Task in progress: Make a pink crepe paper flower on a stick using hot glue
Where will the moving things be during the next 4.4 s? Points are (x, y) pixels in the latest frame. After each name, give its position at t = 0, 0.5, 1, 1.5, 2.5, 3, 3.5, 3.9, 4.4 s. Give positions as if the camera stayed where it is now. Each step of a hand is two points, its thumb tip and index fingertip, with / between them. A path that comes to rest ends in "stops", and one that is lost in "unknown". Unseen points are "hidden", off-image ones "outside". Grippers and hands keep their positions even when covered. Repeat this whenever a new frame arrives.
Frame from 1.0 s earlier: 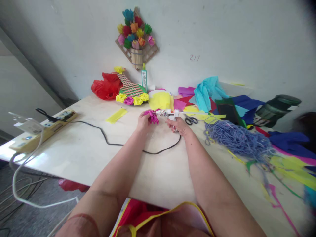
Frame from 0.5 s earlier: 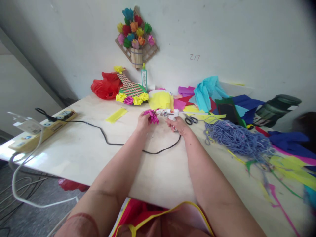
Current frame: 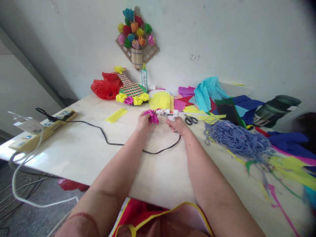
pink crepe paper flower: (152, 117) (152, 116) (152, 116) (151, 114) (149, 110) (151, 111) (153, 113) stops
white hot glue gun: (169, 114) (169, 114) (170, 114) (172, 113) (158, 121) (157, 124) stops
thin wooden stick: hidden hidden hidden hidden hidden (177, 121) (175, 112) (171, 111) (171, 111)
left hand: (152, 114)/(151, 110) (153, 114)/(151, 110) (152, 113)/(151, 110) (149, 112)/(147, 109) (148, 107)/(146, 104) (151, 108)/(149, 105) (153, 110)/(151, 107) stops
right hand: (164, 121)/(169, 124) (164, 121)/(170, 124) (164, 121)/(170, 124) (166, 120)/(170, 123) (160, 122)/(162, 120) (183, 127)/(182, 123) (178, 111)/(179, 116) (174, 112)/(176, 115) (174, 112)/(176, 115)

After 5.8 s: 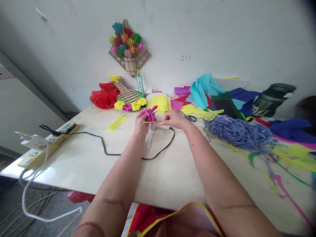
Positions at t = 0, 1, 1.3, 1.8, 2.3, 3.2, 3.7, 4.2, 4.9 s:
thin wooden stick: (156, 122) (160, 119) (165, 113) (166, 112) stops
left hand: (148, 112)/(147, 110) (149, 112)/(147, 109) (151, 112)/(149, 109) (152, 113)/(150, 109) (153, 113)/(151, 110) (154, 114)/(153, 111) (155, 114)/(153, 110) stops
right hand: (161, 124)/(165, 123) (165, 119)/(170, 123) (168, 113)/(174, 118) (170, 112)/(172, 115) stops

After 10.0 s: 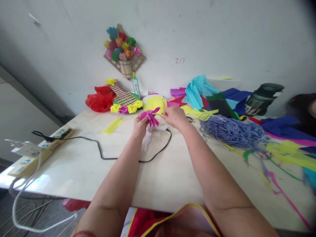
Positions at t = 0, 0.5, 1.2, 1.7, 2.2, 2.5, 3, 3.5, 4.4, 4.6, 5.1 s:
right hand: (162, 115)/(164, 115) (161, 115)/(163, 116) (159, 117)/(154, 110) (157, 117)/(152, 110) (157, 118)/(152, 110) (157, 117)/(152, 111) (156, 118)/(156, 114) (157, 117)/(158, 117) (160, 116)/(161, 117) (159, 117)/(160, 119) (161, 117)/(159, 116)

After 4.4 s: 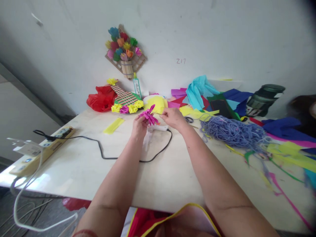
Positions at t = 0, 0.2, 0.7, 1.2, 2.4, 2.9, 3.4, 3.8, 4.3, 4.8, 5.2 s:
pink crepe paper flower: (149, 117) (150, 116) (153, 116) (157, 124) (159, 125) (159, 125) (159, 125) (156, 126) (149, 120) stops
thin wooden stick: (159, 115) (162, 115) (166, 112) (166, 113) (166, 113) (166, 114) (166, 114) (165, 110) (162, 115) (157, 115) (161, 113)
left hand: (146, 115)/(145, 115) (147, 115)/(145, 114) (149, 116)/(148, 114) (148, 113)/(150, 113) (156, 119)/(155, 120) (156, 120)/(155, 121) (156, 119)/(154, 120) (155, 119)/(154, 119) (145, 115)/(143, 115) stops
right hand: (161, 116)/(162, 117) (160, 117)/(161, 119) (162, 117)/(160, 116) (165, 120)/(167, 119) (166, 120)/(166, 121) (166, 119)/(166, 121) (165, 119)/(166, 120) (163, 110)/(164, 116) (159, 119)/(164, 124) (153, 120)/(159, 126) (157, 119)/(159, 121)

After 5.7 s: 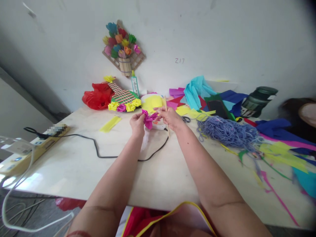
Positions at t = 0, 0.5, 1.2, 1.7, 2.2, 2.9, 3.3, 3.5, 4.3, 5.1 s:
pink crepe paper flower: (149, 118) (151, 120) (155, 121) stops
thin wooden stick: (167, 117) (178, 98) (167, 108) (164, 109) (162, 111) (162, 113) (163, 112) (163, 112) stops
left hand: (145, 114)/(143, 114) (147, 115)/(145, 115) (151, 115)/(149, 115) (153, 116)/(151, 116) stops
right hand: (156, 111)/(158, 112) (172, 100)/(169, 100) (164, 109)/(167, 114) (162, 108)/(164, 115) (158, 111)/(161, 117) (159, 113)/(158, 118) (159, 113)/(161, 118) (160, 113)/(162, 118) (161, 111)/(160, 114) (162, 114)/(161, 118)

